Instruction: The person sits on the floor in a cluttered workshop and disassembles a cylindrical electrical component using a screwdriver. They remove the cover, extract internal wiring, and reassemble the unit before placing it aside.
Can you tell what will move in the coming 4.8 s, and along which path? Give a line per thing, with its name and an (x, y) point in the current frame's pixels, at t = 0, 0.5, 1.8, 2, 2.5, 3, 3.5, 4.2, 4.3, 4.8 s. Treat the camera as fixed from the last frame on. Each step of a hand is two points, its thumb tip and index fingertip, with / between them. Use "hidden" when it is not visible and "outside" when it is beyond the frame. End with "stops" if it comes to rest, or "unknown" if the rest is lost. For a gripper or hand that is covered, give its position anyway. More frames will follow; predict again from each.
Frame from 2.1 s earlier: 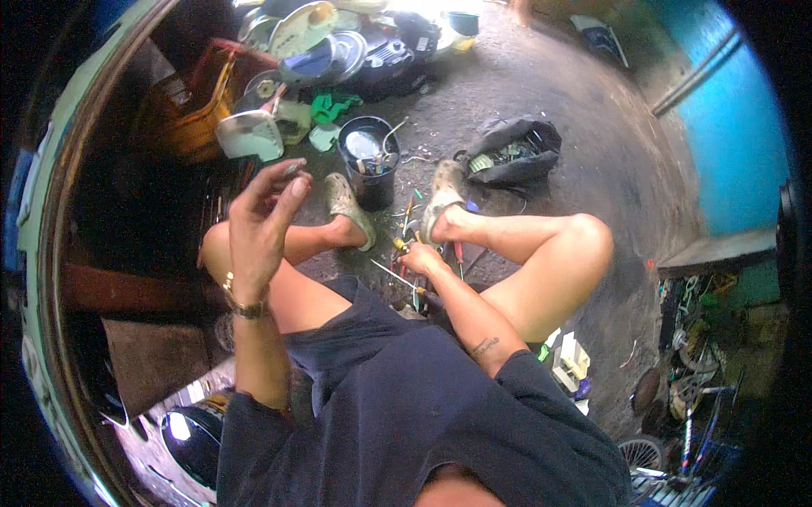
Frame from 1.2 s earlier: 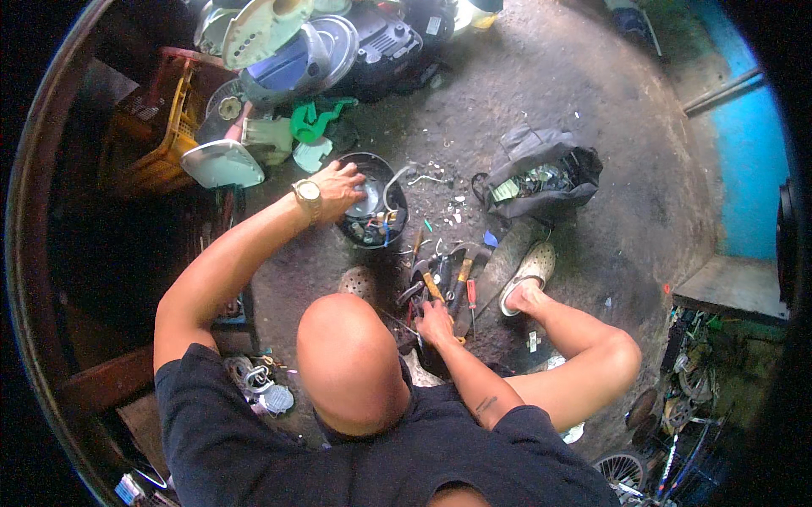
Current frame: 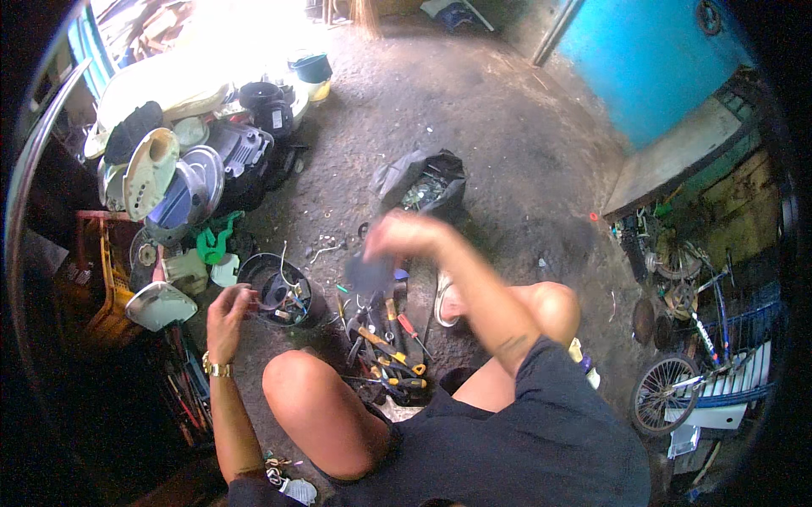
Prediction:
black and steel coffee maker body: (282, 292) (282, 292) (289, 291) (292, 285) (292, 273) (288, 279) (291, 278) (297, 294) (294, 301) (277, 357)
wiring bundle with black switch piece: (291, 302) (291, 302) (306, 288) (307, 285) (294, 276) (307, 276) (288, 266) (284, 257) (284, 267) (326, 217)
left hand: (248, 293)/(253, 290) (253, 326)/(261, 327) (259, 311)/(273, 299) (266, 303)/(276, 294) (268, 263)/(281, 270) (251, 283)/(267, 280) (255, 280)/(271, 280) (320, 304)/(274, 270) (313, 311)/(273, 280) (247, 356)/(219, 347)
right hand: (381, 247)/(375, 248) (380, 247)/(379, 242) (323, 285)/(323, 268) (321, 286)/(308, 266) (318, 293)/(308, 283) (327, 270)/(333, 265) (312, 257)/(314, 252) (299, 256)/(292, 255) (299, 278)/(290, 277) (382, 197)/(377, 197)

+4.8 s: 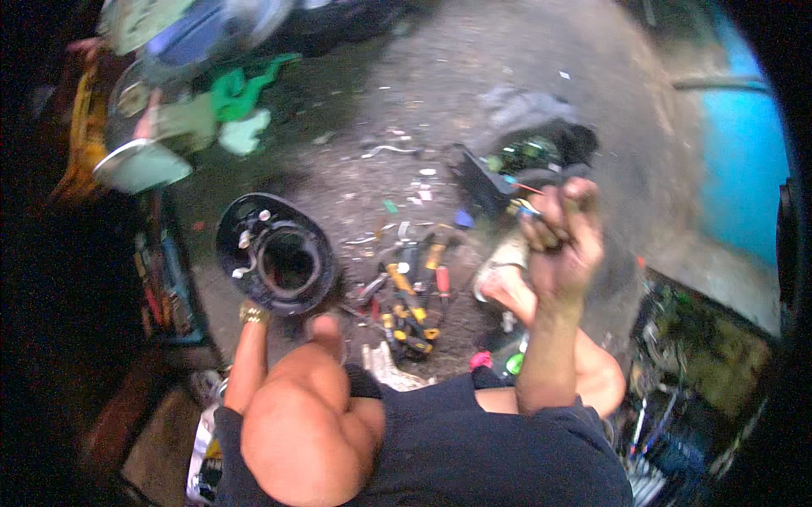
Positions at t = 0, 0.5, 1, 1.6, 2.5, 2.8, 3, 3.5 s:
black and steel coffee maker body: (275, 253) (317, 222) (301, 225) (341, 243) (358, 261) (372, 262) stops
wiring bundle with black switch piece: (501, 193) (510, 172) hidden hidden hidden hidden hidden hidden
left hand: (239, 243)/(207, 225) (292, 247)/(264, 230) (287, 240)/(254, 227) (308, 242)/(292, 227) (333, 238)/(318, 212) (337, 245)/(326, 218) stops
right hand: (577, 201)/(573, 196) (512, 183)/(516, 153) (141, 125)/(124, 71) (385, 227)/(381, 206) (351, 261)/(334, 251) (368, 248)/(365, 242) (364, 246)/(360, 243) (385, 220)/(385, 214)

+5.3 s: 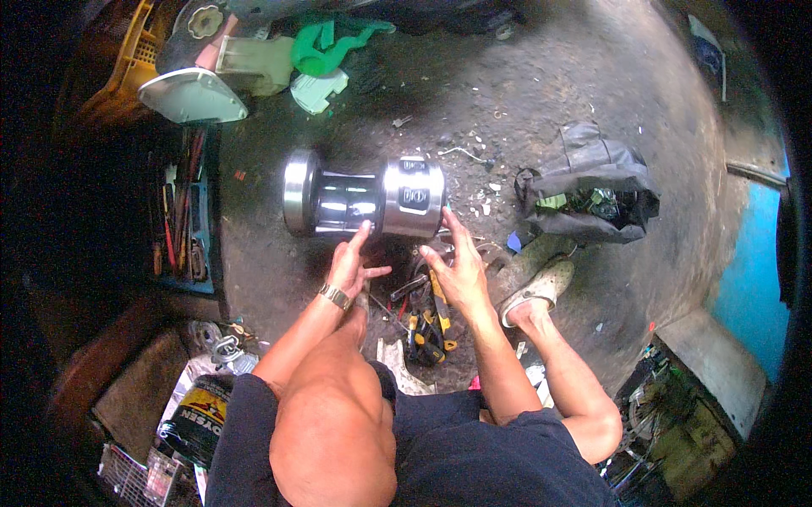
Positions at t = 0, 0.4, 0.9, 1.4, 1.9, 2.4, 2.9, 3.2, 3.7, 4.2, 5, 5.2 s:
black and steel coffee maker body: (364, 196) (377, 143) (388, 134) (394, 123) (369, 199) (371, 201) (372, 193) (381, 193) (376, 191) (384, 171) stops
yellow-handled claw hammer: (439, 302) (439, 302) (439, 302) (446, 289) (609, 352) (470, 366) (481, 422) (462, 240) (531, 213) (452, 278) (491, 198) (481, 222)
curved stainless steel trim panel: (412, 196) (421, 105) (439, 115) (446, 102) (414, 190) (405, 198) (403, 192) (410, 194) (408, 204) (424, 195) (447, 182) (450, 185)
left hand: (369, 230)/(377, 238) (327, 186)/(289, 150) (361, 166)/(389, 103) (381, 169)/(387, 104) (371, 195)/(354, 194) (375, 203)/(360, 204) (374, 199)/(360, 198) (382, 197)/(366, 197) (380, 193)/(363, 191) (417, 150)/(402, 151) (412, 148)/(399, 148) (407, 152)/(394, 154)
right hand: (426, 250)/(450, 211) (437, 242)/(449, 214) (471, 289)/(490, 287) (439, 299)/(455, 291) (495, 241)/(501, 245) (470, 250)/(474, 248) (465, 257)/(482, 272) (475, 213)/(482, 216) (524, 215)/(534, 209) (483, 265)/(487, 240) (488, 209)/(497, 191) (471, 220)/(481, 199)

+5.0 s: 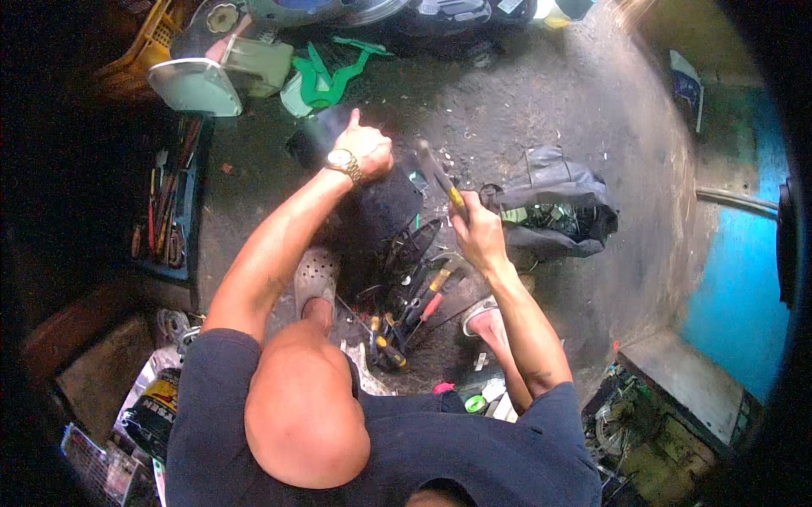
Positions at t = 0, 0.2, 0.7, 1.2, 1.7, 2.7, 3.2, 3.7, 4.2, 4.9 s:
black and steel coffee maker body: (358, 177) (355, 181) (355, 196) (353, 195) (341, 198) (341, 171) (308, 188) (309, 210) (272, 206) (253, 185)
yellow-handled claw hammer: (448, 190) (439, 209) (462, 230) (457, 248) (464, 240) (458, 256) (427, 251) (422, 213) (473, 181) (473, 181)
curved stainless steel trim panel: (414, 184) (415, 186) (420, 191) (427, 187) (422, 180) (371, 215) (371, 215) (371, 215) (371, 215) (537, 352)
left hand: (386, 159)/(374, 158) (381, 162)/(370, 164) (363, 179)/(351, 181) (359, 179)/(349, 181) (324, 200)/(318, 201) (294, 171)/(289, 144) (288, 196)/(299, 183) (284, 233)/(290, 230) (224, 234)/(208, 220) (213, 208)/(191, 199)
right hand: (452, 217)/(461, 201) (435, 226)/(446, 207) (443, 238)/(453, 226) (447, 245)/(454, 237) (461, 261)/(470, 261) (450, 279)/(458, 270) (430, 269)/(448, 249) (460, 233)/(464, 226) (405, 222)/(416, 189) (495, 295)/(494, 286)

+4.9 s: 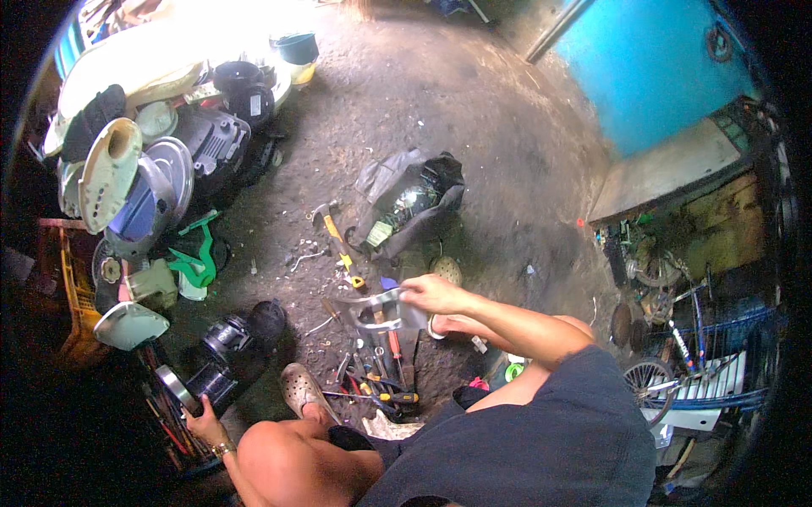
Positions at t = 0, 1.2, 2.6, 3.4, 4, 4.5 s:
black and steel coffee maker body: (213, 364) (214, 318) (271, 348) (246, 339) (226, 291) (334, 285)
left hand: (201, 397)/(184, 401) (189, 323)/(179, 308) (251, 382)/(252, 383) (238, 382)/(236, 379) (211, 339)/(221, 325) (314, 341)/(310, 323)
right hand: (401, 297)/(400, 293) (572, 421)/(574, 416) (347, 317)/(314, 300) (359, 301)/(349, 293) (354, 329)/(347, 316) (380, 286)/(353, 287)

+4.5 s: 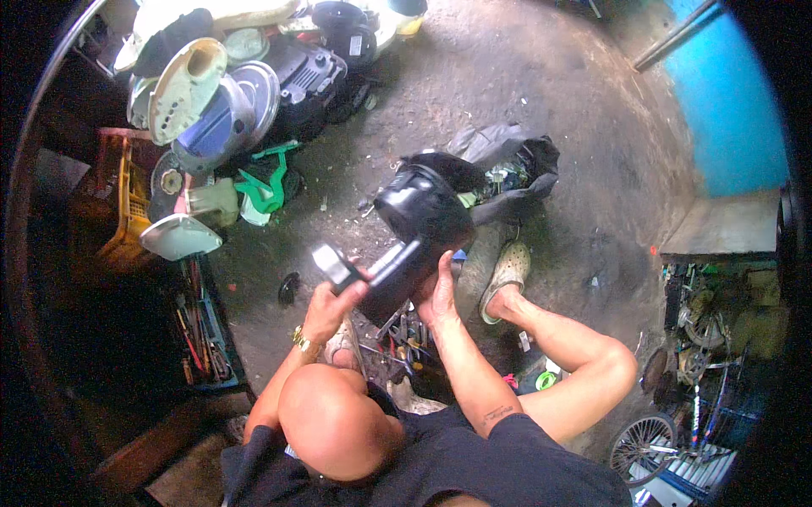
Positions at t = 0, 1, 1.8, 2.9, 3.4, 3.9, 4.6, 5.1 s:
black and steel coffee maker body: (403, 241) (338, 230) (380, 159) (421, 48) stops
small black plastic cap: (289, 289) (289, 289) (289, 289) (325, 248) hidden hidden hidden hidden
left hand: (366, 293)/(367, 274) (320, 242)/(331, 243) (341, 234)/(324, 197) (332, 262)/(323, 250) outside (411, 6)/outside (306, 97)/(282, 113) (380, 444)/(382, 461)
right hand: (450, 253)/(420, 247) (393, 233)/(378, 240) (406, 231)/(414, 193) (441, 96)/(433, 77) (607, 199)/(604, 175) (606, 195)/(601, 173) (626, 172)/(616, 162) (707, 160)/(708, 167)

